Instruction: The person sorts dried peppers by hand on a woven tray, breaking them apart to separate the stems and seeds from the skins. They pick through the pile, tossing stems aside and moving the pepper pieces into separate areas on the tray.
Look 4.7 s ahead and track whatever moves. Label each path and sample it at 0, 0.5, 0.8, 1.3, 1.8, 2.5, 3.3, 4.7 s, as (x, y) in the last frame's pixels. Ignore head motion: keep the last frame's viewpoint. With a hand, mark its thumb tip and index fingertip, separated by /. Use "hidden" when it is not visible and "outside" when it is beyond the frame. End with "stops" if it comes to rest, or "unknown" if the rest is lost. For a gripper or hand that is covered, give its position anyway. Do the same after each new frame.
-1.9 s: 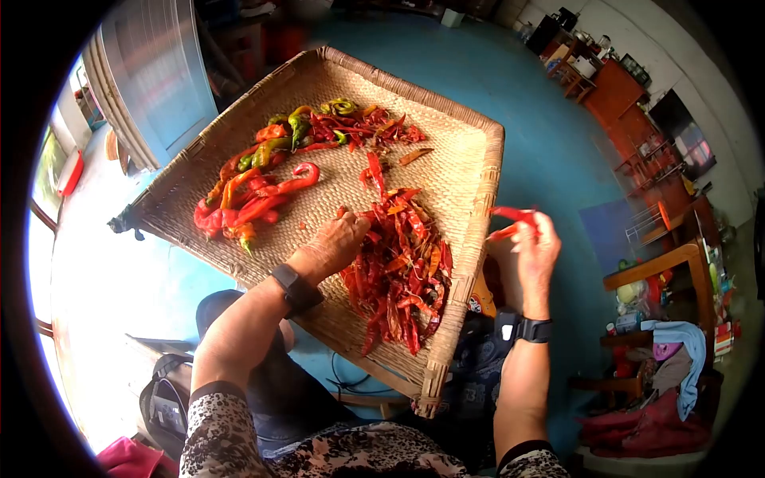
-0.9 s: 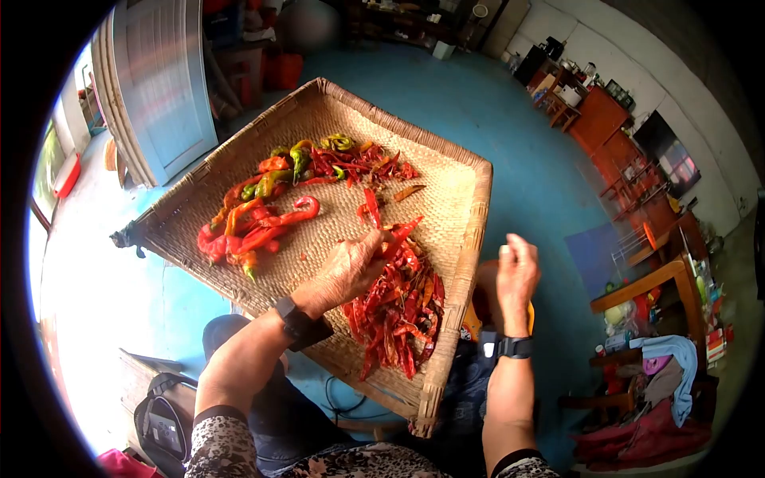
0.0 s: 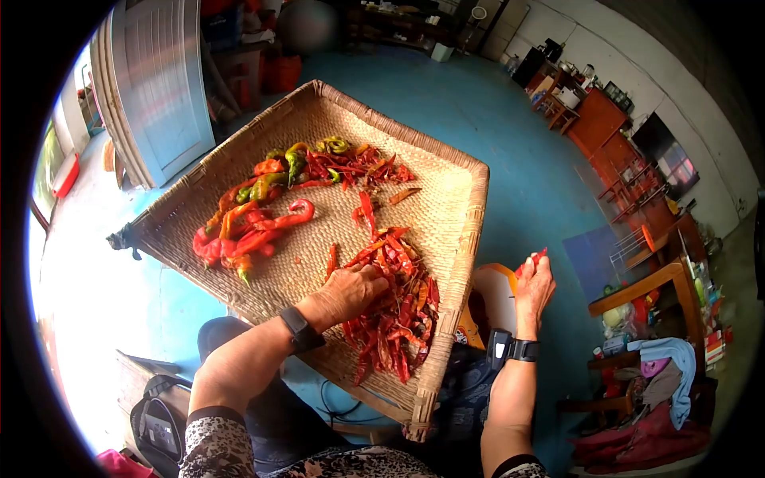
dried red-orange pepper: hidden hidden hidden (401, 277) (492, 263) hidden hidden hidden
left hand: (373, 291)/(377, 285) (377, 294)/(376, 278) (367, 293)/(370, 282) (399, 283)/(403, 268) (391, 263)/(395, 251) (390, 277)/(393, 266) (382, 302)/(387, 294) (377, 286)/(390, 282)
right hand: (529, 256)/(537, 251) (395, 300)/(402, 290) (395, 292)/(396, 281) (396, 291)/(400, 278) (509, 258)/(512, 252) (385, 274)/(387, 253) (443, 268)/(437, 253) (477, 259)/(480, 242)

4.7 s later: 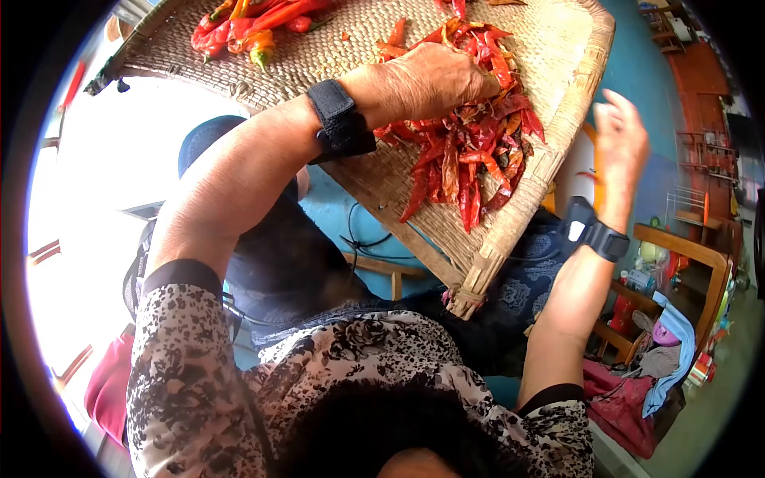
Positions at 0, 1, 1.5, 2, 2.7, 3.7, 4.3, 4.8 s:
dried red pepper: hidden hidden hidden hidden hidden (497, 77) (529, 65) hidden
left hand: (464, 85)/(483, 85) (487, 81)/(489, 76) (446, 50)/(453, 44) (452, 75)/(472, 68) (460, 36)/(461, 30) (456, 84)/(475, 78) (516, 57)/(534, 37) (459, 139)/(468, 133)
right hand: (598, 107)/(607, 90) (579, 99)/(594, 81) (478, 59)/(468, 43) (530, 78)/(525, 67) (590, 79)/(588, 64) (512, 86)/(508, 67) (531, 71)/(524, 72) (608, 116)/(620, 100)

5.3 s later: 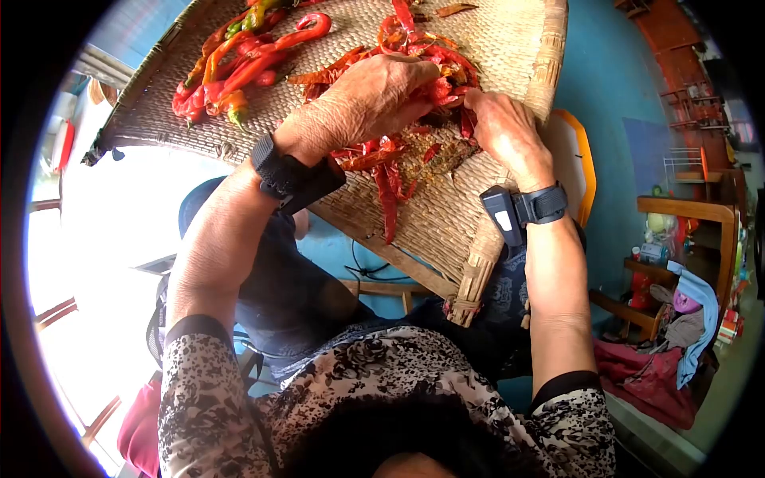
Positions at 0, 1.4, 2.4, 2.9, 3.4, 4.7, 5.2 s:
pale dried pepper piece: hidden hidden (462, 75) (560, 78) hidden hidden hidden
left hand: (424, 104)/(426, 79) (460, 94)/(451, 87) (444, 113)/(453, 96) (454, 127)/(464, 106) (437, 142)/(440, 139) (462, 97)/(456, 89) (430, 99)/(437, 77)
right hand: (487, 112)/(473, 96) (472, 92)/(473, 73) (474, 87)/(479, 77) (559, 68)/(562, 66) (479, 87)/(481, 82) (498, 100)/(500, 76) (576, 74)/(575, 80)

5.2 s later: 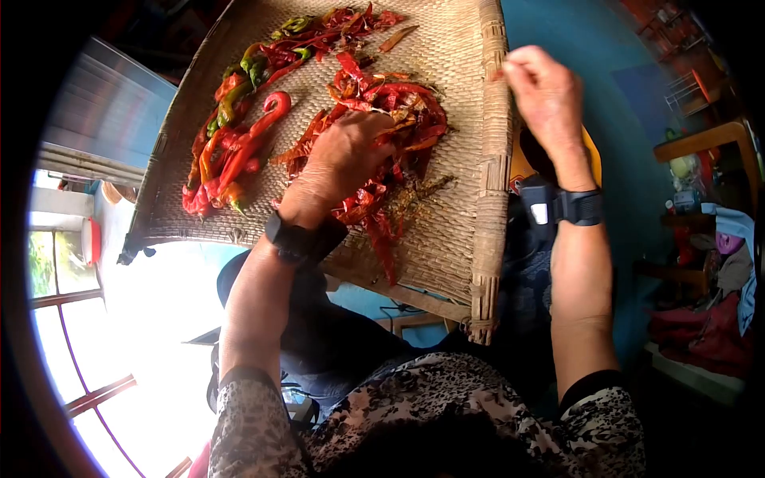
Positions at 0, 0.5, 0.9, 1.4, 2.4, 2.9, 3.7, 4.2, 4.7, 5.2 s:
dried red pepper: hidden hidden hidden hidden hidden hidden (401, 246) (392, 117) hidden hidden
left hand: (388, 141)/(388, 118) (390, 123)/(391, 114) (372, 135)/(370, 114) (363, 172)/(367, 165) (332, 157)/(341, 140) (366, 155)/(360, 124) (390, 239)/(394, 229) (369, 159)/(366, 139) (380, 210)/(389, 200) (374, 150)/(371, 132)
right hand: (511, 58)/(513, 64) (410, 139)/(416, 124) (418, 91)/(420, 85) (484, 94)/(482, 81) (531, 77)/(534, 56) (401, 143)/(397, 132) (425, 133)/(423, 124) (413, 115)/(421, 116) (533, 73)/(539, 57) (368, 119)/(392, 118)

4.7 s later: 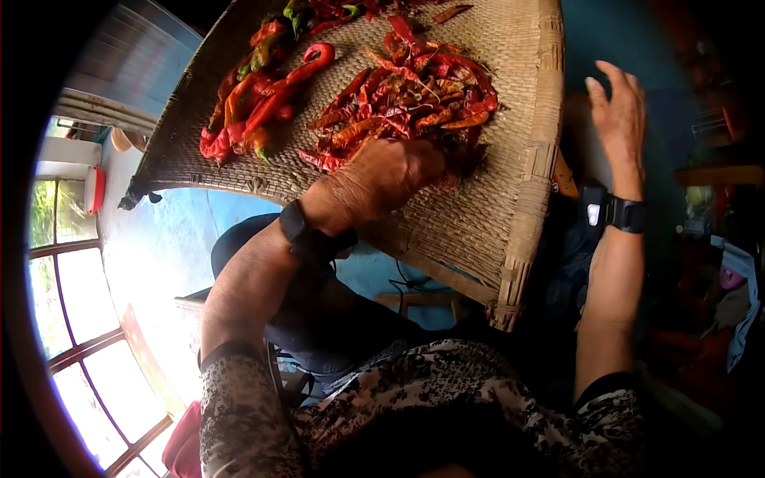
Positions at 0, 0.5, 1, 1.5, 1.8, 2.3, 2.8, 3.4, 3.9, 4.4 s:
dried red pepper: hidden hidden hidden hidden (440, 110) (548, 57) hidden hidden hidden hidden
small dark red pepper piece: hidden hidden hidden hidden hidden hidden (472, 89) (615, 87) hidden hidden
dried orange pepper: hidden hidden hidden hidden hidden hidden hidden hidden (464, 103) (609, 102)
left hand: (422, 177)/(433, 168) (433, 111)/(430, 92) (396, 132)/(408, 115) (404, 120)/(412, 110) (415, 110)/(418, 94) (419, 86)/(424, 79) (455, 93)/(459, 82) (431, 116)/(423, 113) (453, 111)/(451, 100) (439, 141)/(447, 138)
right hand: (592, 72)/(598, 60) (432, 78)/(454, 83) (592, 81)/(600, 70) (453, 131)/(447, 107) (433, 118)/(438, 99) (558, 57)/(558, 64) (472, 115)/(478, 102) (610, 97)/(618, 97) (471, 109)/(469, 95) (615, 103)/(622, 93)

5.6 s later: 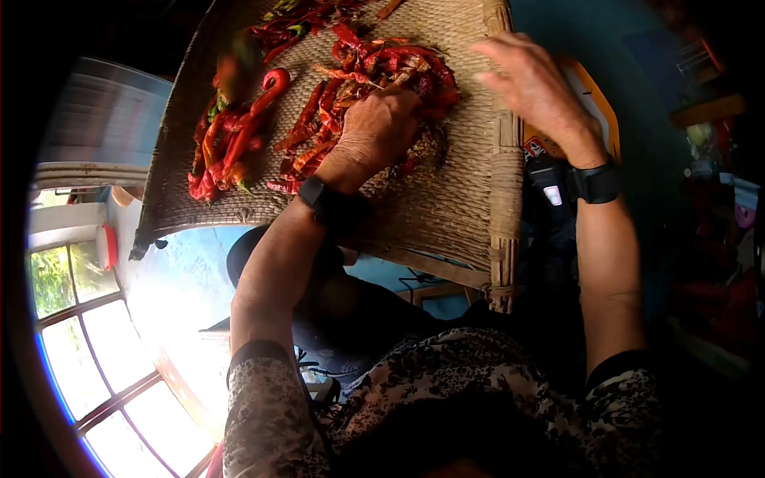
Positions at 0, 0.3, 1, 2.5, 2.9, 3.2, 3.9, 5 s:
left hand: (407, 118)/(410, 104) (390, 107)/(398, 96) (391, 97)/(388, 88) (351, 81)/(347, 73) (355, 145)/(354, 120) (373, 115)/(373, 97) (356, 144)/(350, 113) (344, 164)/(336, 151)
right hand: (479, 66)/(476, 50) (412, 94)/(421, 94) (519, 37)/(514, 14) (408, 68)/(422, 74) (578, 41)/(585, 32) (416, 88)/(407, 64) (565, 33)/(564, 20) (561, 34)/(565, 21)

